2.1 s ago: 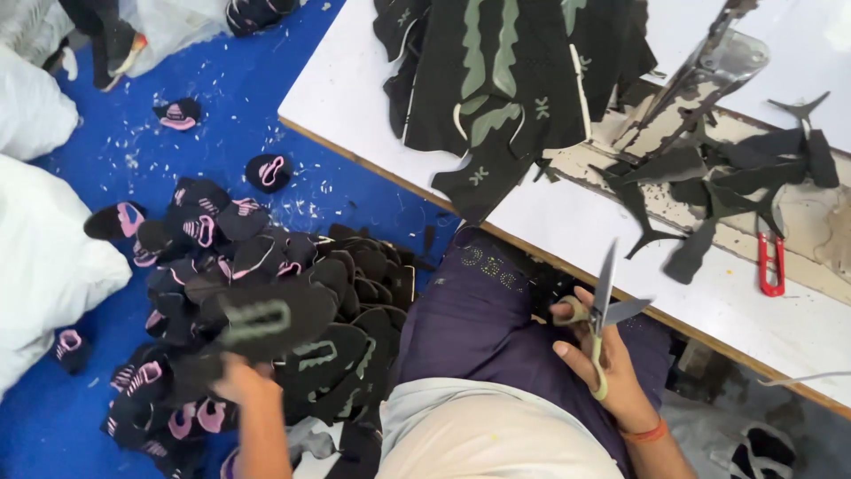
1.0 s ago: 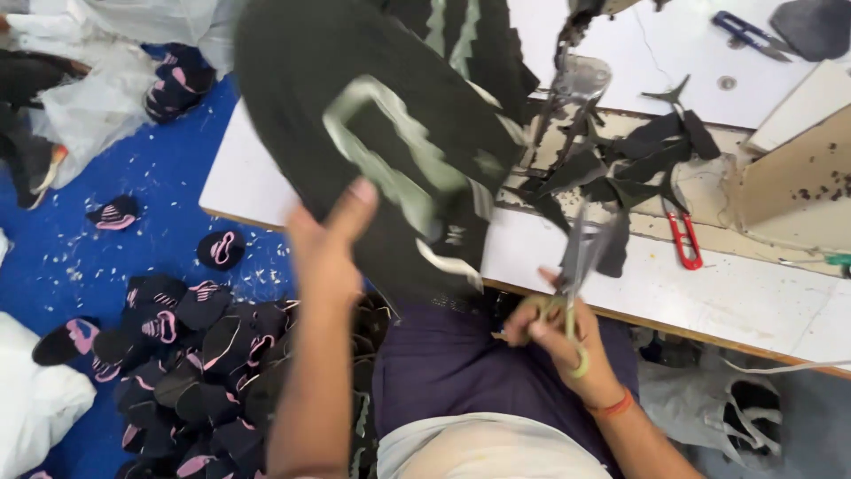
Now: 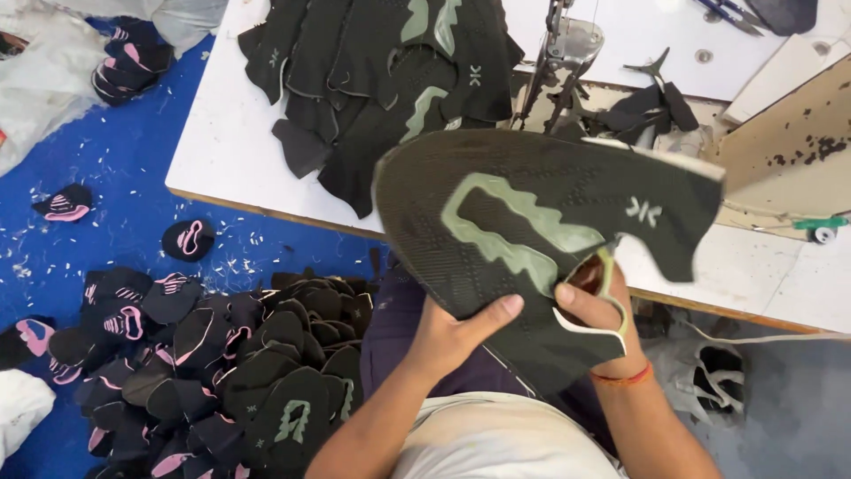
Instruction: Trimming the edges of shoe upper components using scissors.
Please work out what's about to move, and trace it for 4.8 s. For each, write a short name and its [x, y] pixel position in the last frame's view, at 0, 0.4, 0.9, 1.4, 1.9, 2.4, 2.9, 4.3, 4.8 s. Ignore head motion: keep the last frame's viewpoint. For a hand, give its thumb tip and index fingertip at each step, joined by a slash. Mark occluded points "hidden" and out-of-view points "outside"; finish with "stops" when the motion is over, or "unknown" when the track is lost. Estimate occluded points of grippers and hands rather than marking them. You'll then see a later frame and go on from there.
large scissors with pale yellow handles: [601, 266] [553, 294] [569, 320] [571, 308] [554, 309] [564, 310] [565, 311] [553, 358] [556, 361]
dark green shoe upper: [521, 229] [444, 192] [482, 210] [484, 212] [474, 229] [485, 230] [481, 236] [510, 250] [514, 248]
left hand: [515, 304]/[511, 275] [481, 282]/[469, 251] [514, 320]/[505, 280] [525, 323]/[518, 287] [478, 304]/[476, 268] [494, 310]/[489, 292] [497, 317]/[493, 295] [481, 310]/[479, 290] [481, 308]/[482, 288]
right hand: [569, 295]/[565, 262] [510, 379]/[502, 355] [525, 403]/[514, 375] [511, 376]/[507, 378] [526, 383]/[516, 356] [512, 375]/[499, 358] [541, 341]/[518, 315] [533, 419]/[529, 392] [537, 404]/[538, 389]

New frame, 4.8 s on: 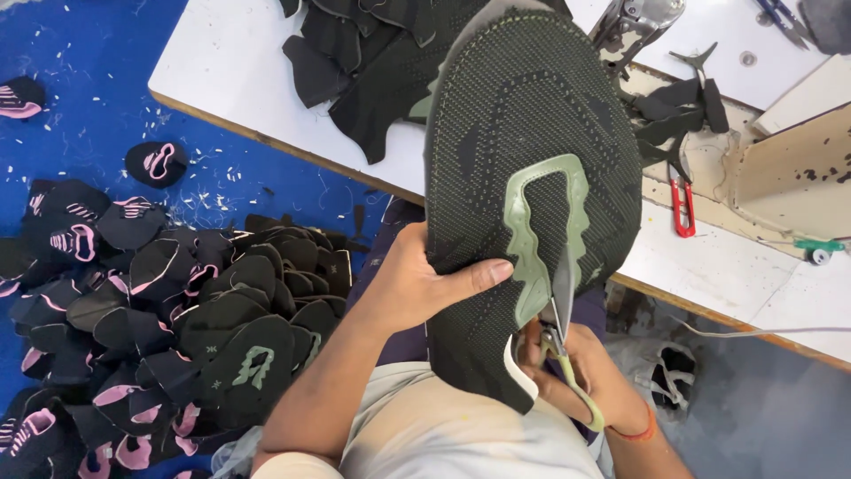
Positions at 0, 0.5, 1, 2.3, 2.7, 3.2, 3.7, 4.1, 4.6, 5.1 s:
large scissors with pale yellow handles: [556, 335] [554, 337] [562, 335] [545, 330] [549, 322] [558, 330] [557, 351] [553, 347] [559, 294] [558, 339]
dark green shoe upper: [543, 213] [546, 232] [556, 247] [543, 235] [546, 231] [553, 257] [551, 269] [550, 285] [546, 246] [537, 275]
left hand: [502, 272]/[502, 252] [500, 290]/[504, 253] [507, 299]/[504, 237] [512, 278]/[509, 250] [514, 275]/[507, 248] [526, 292]/[524, 254] [523, 290]/[523, 244] [522, 304]/[527, 261] [522, 283]/[521, 257] [517, 270]/[514, 220]
right hand: [531, 376]/[534, 361] [520, 380]/[529, 367] [531, 384]/[531, 372] [511, 363]/[504, 352] [521, 364]/[505, 336] [532, 379]/[520, 366] [527, 401]/[514, 354] [529, 395]/[520, 347] [527, 364]/[528, 304] [535, 393]/[521, 360]

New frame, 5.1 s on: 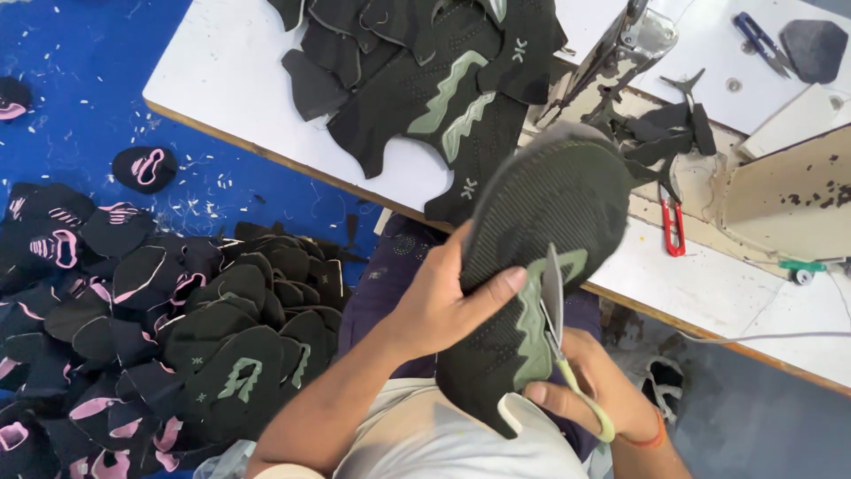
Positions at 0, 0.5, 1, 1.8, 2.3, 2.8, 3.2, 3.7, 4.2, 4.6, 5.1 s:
large scissors with pale yellow handles: [556, 342] [562, 338] [559, 320] [622, 249] [558, 358] [575, 286] [584, 282] [581, 277] [516, 288] [480, 251] [538, 254]
dark green shoe upper: [539, 277] [540, 279] [537, 283] [621, 266] [593, 268] [593, 270] [589, 268] [591, 263] [567, 244] [482, 172] [524, 171]
left hand: [520, 272]/[516, 223] [528, 282]/[528, 222] [528, 283]/[525, 225] [594, 301]/[579, 279] [534, 251]/[535, 191] [530, 270]/[521, 224] [525, 270]/[512, 222] [523, 275]/[502, 237] [492, 272]/[462, 231] [431, 235]/[412, 195] [486, 243]/[468, 207]
right hand: [534, 395]/[519, 363] [554, 398]/[516, 338] [534, 376]/[511, 322] [566, 344]/[555, 304] [522, 347]/[519, 332] [516, 349]/[513, 331] [510, 343]/[510, 307] [514, 323]/[518, 284] [506, 312]/[505, 269] [452, 313]/[441, 263] [475, 321]/[467, 299]

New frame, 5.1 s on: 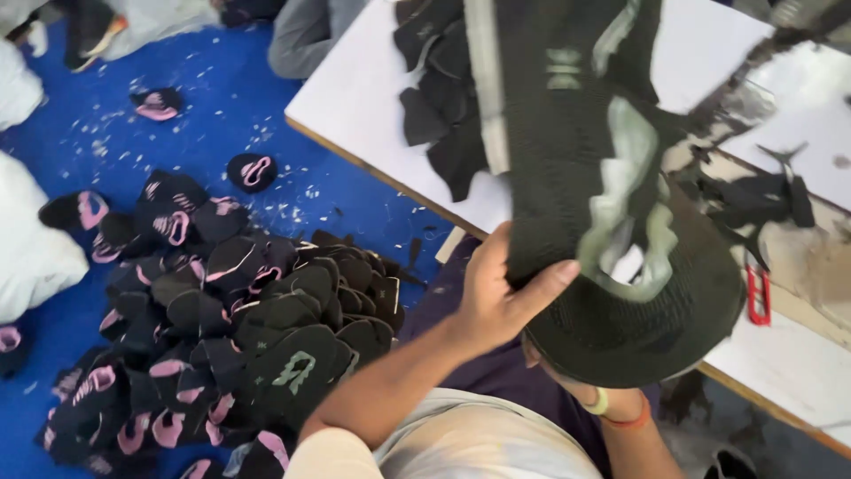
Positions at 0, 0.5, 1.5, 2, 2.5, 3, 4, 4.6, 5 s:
large scissors with pale yellow handles: [605, 299] [594, 300] [621, 303] [610, 308] [601, 312] [593, 317] hidden [608, 367] [603, 366]
dark green shoe upper: [612, 213] [597, 232] [604, 244] [588, 242] [586, 260] [568, 263] [573, 275] [587, 282] [580, 282]
left hand: [568, 271]/[554, 237] [573, 267]/[569, 254] [586, 277]/[583, 266] [570, 256]/[571, 243] [576, 283]/[573, 275] [562, 281]/[564, 276] [576, 295]/[574, 279] [587, 306]/[588, 280] [583, 309]/[583, 285]
right hand: [533, 354]/[528, 330] [553, 373]/[545, 354] outside/[522, 460] unknown

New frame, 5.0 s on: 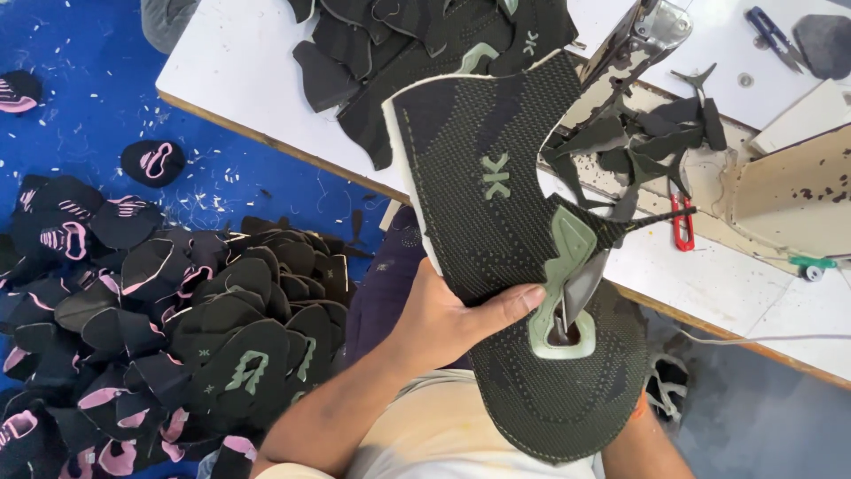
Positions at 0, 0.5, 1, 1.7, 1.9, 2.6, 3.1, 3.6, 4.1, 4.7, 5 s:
large scissors with pale yellow handles: [562, 319] [572, 310] [577, 319] [584, 332] [575, 328] [599, 303] [565, 311] [565, 311] [562, 311] [557, 313] [554, 321]
dark green shoe upper: [529, 266] [526, 270] [528, 284] [546, 291] [544, 286] [434, 195] [477, 222] [494, 242] [490, 244] [486, 248] [486, 252]
left hand: [536, 295]/[534, 269] [534, 294]/[530, 265] [536, 305]/[535, 280] [545, 314]/[539, 282] [539, 307]/[532, 272] [426, 229]/[420, 202] [477, 252]/[474, 221] [489, 268]/[491, 231] [489, 270]/[488, 222] [484, 276]/[485, 229] [485, 281]/[486, 222]
right hand: [552, 309]/[541, 297] [531, 367]/[540, 330] [525, 333]/[554, 286] [521, 335]/[538, 292] [536, 317]/[540, 279] [564, 337]/[576, 279] [617, 381]/[537, 302] [630, 387]/[532, 321] [610, 387]/[532, 316] [589, 383]/[529, 320] [541, 374]/[528, 330]

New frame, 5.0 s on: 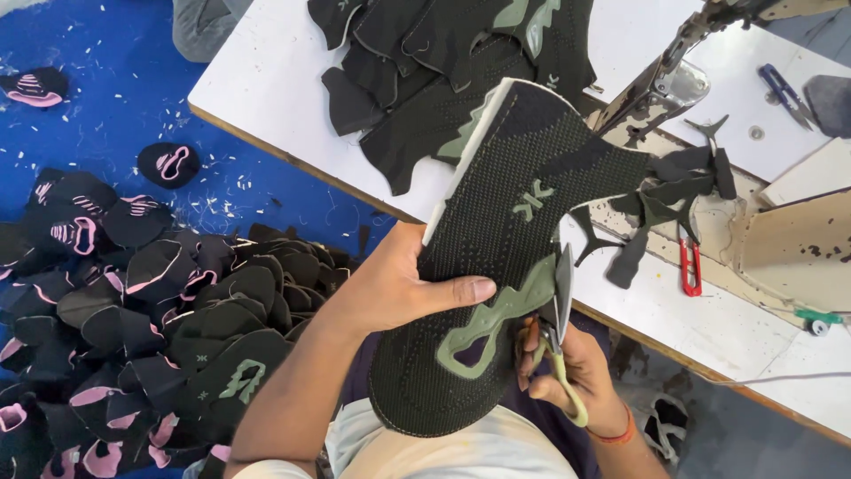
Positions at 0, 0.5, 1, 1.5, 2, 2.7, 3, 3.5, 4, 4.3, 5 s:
large scissors with pale yellow handles: [553, 338] [537, 356] [528, 367] [533, 361] [525, 366] [524, 378] [571, 363] [637, 304] [679, 308] [557, 386] [542, 369]
dark green shoe upper: [492, 263] [486, 267] [483, 289] [487, 289] [476, 303] [473, 313] [461, 295] [509, 325] [464, 288] [469, 282] [495, 299]
left hand: [489, 290]/[493, 235] [497, 290]/[494, 234] [498, 287]/[498, 248] [505, 292]/[506, 253] [491, 283]/[491, 254] [498, 303]/[498, 271] [479, 291]/[481, 252] [522, 330]/[525, 294] [474, 275]/[476, 234] [474, 265]/[474, 222] [502, 293]/[503, 255]
right hand: [538, 389]/[528, 345] [506, 386]/[519, 367] [501, 389]/[513, 378] [505, 393]/[506, 373] [498, 383]/[506, 377] [516, 432]/[491, 373] [532, 408]/[526, 357] [546, 337]/[560, 312] [589, 329]/[619, 308] [557, 444]/[522, 384] [554, 440]/[512, 387]

